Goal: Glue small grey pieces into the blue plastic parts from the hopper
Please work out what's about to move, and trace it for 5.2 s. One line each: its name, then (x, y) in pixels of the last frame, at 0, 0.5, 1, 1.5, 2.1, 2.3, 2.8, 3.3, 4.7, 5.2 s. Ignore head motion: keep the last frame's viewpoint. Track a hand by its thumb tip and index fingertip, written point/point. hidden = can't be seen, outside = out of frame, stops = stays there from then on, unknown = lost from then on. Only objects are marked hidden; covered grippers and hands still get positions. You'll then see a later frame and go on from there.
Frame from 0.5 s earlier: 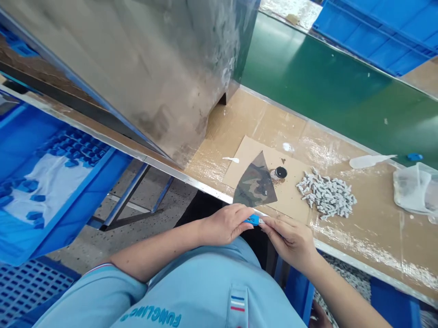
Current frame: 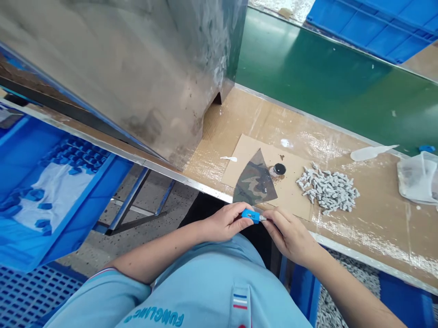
blue plastic part: (251, 216) (252, 219) (253, 214) (251, 211) (246, 203) (245, 202) (267, 190) (323, 113) hidden hidden
small grey piece: (263, 219) (262, 220) hidden hidden (258, 203) (257, 204) (281, 191) (333, 107) hidden hidden
left hand: (255, 221)/(253, 217) (253, 221)/(252, 222) (255, 218)/(253, 218) (254, 213)/(250, 214) (249, 208)/(252, 201) (248, 207)/(253, 199) (250, 200)/(252, 180) (238, 172)/(240, 168) (157, 99)/(154, 85) (148, 77)/(147, 76)
right hand: (265, 222)/(261, 222) (262, 224)/(262, 232) (265, 215)/(263, 229) (279, 200)/(273, 208) (292, 166)/(287, 172) (299, 174)/(294, 178) (276, 188)/(275, 179) (338, 89)/(331, 92) unknown

